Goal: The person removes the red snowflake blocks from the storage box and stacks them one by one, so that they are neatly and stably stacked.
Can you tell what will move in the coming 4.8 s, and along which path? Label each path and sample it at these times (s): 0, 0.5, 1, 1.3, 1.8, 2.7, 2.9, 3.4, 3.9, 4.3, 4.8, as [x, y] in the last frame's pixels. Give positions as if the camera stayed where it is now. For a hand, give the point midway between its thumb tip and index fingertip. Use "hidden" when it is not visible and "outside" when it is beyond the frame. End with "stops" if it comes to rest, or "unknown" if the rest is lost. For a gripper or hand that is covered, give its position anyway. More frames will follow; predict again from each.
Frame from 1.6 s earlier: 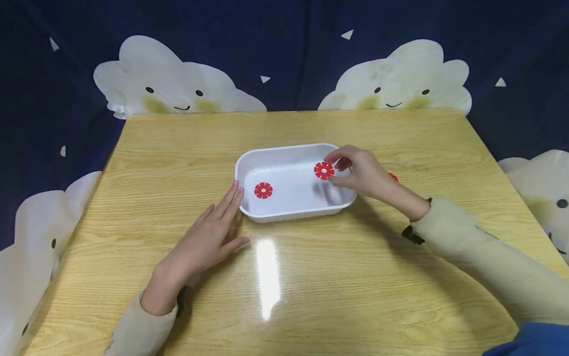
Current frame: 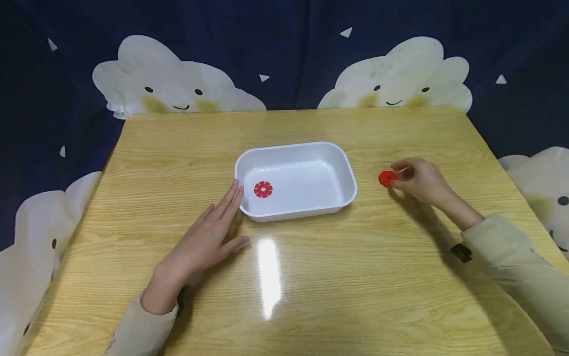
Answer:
red snowflake block: [263, 190] [263, 190] [263, 190] [263, 190] [263, 190] [264, 190] [269, 189] [297, 175] [336, 165] [372, 164] [388, 177]
right hand: [393, 175] [368, 161] [295, 171] [271, 185] [267, 189] [269, 189] [273, 188] [302, 176] [343, 166] [378, 166] [395, 177]

